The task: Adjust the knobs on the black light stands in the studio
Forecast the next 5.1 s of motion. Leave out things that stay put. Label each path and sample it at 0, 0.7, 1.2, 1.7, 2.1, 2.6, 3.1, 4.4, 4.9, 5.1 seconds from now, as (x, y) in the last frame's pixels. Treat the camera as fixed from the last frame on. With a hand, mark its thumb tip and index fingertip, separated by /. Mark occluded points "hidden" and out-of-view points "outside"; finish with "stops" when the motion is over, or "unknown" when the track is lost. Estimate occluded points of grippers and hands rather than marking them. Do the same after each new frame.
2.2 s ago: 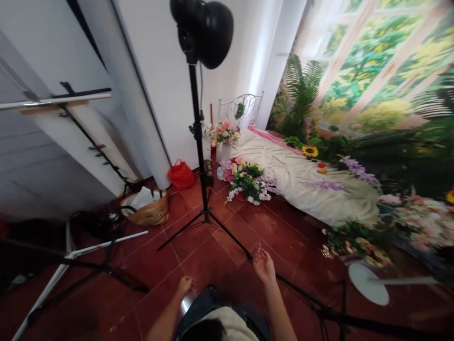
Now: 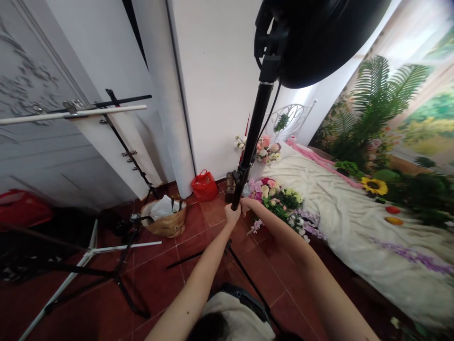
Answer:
black light stand with dome reflector lamp: (242, 173) (241, 175) (243, 174) (247, 159) (243, 175) (239, 192) stops
left hand: (240, 204)/(239, 209) (240, 203)/(239, 209) (240, 204)/(240, 208) (241, 210)/(239, 209) (241, 212)/(237, 210) (240, 216)/(238, 211) (241, 215)/(239, 211) (238, 217)/(238, 210) stops

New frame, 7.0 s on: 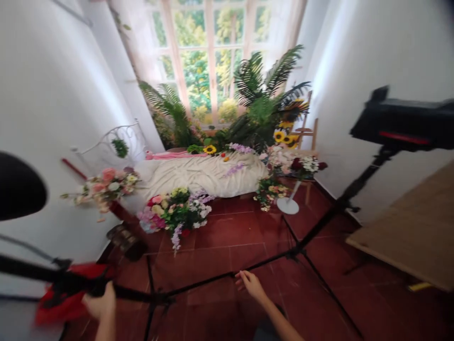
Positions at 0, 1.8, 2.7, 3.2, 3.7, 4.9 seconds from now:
black light stand with boxy LED light: (342, 204) (381, 172) (373, 172) (375, 170) (376, 169) (386, 155)
right hand: (240, 270)/(237, 277) (371, 198)/(368, 202) (372, 204)/(372, 201) (368, 194)/(375, 187) (354, 184)/(357, 181) (384, 155)/(387, 151)

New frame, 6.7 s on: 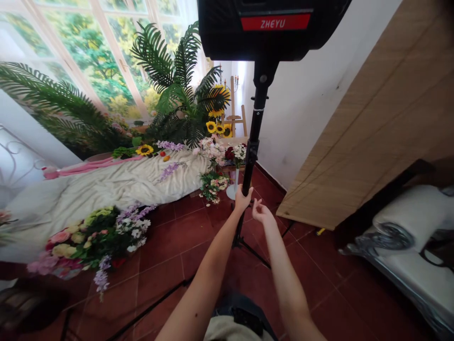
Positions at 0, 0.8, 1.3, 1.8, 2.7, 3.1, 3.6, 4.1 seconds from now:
left hand: (252, 189)/(248, 190) (204, 293)/(203, 296) outside outside outside outside outside unknown
right hand: (255, 203)/(255, 197) (245, 239)/(244, 233) (152, 337)/(151, 334) outside outside outside outside outside

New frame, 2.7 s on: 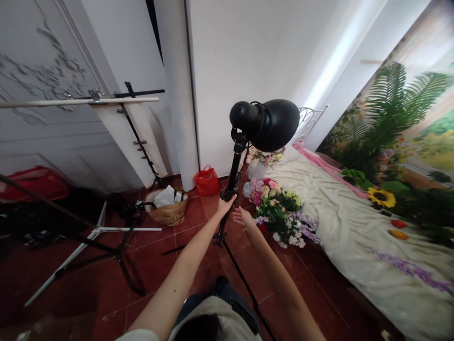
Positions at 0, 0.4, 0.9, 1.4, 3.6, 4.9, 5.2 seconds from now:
black light stand with dome reflector lamp: (231, 185) (229, 183) (228, 183) (229, 183) (237, 179) (239, 168) (238, 168)
right hand: (239, 207)/(235, 210) (236, 201)/(236, 203) (239, 203)/(235, 200) (238, 203)/(235, 199) (222, 183)/(224, 186) (238, 195)/(234, 195) (237, 197)/(236, 197)

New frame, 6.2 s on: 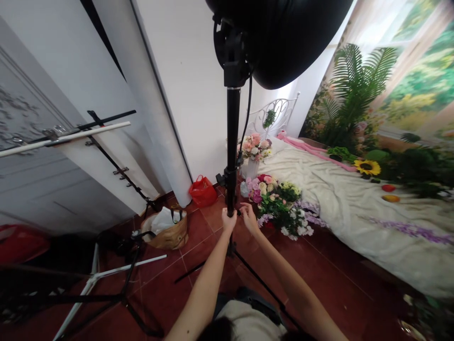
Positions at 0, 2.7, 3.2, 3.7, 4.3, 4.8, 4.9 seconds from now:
black light stand with dome reflector lamp: (231, 176) (232, 173) (272, 265) hidden hidden hidden hidden
left hand: (236, 211)/(232, 211) (242, 215)/(236, 211) outside unknown
right hand: (245, 210)/(241, 206) outside outside unknown

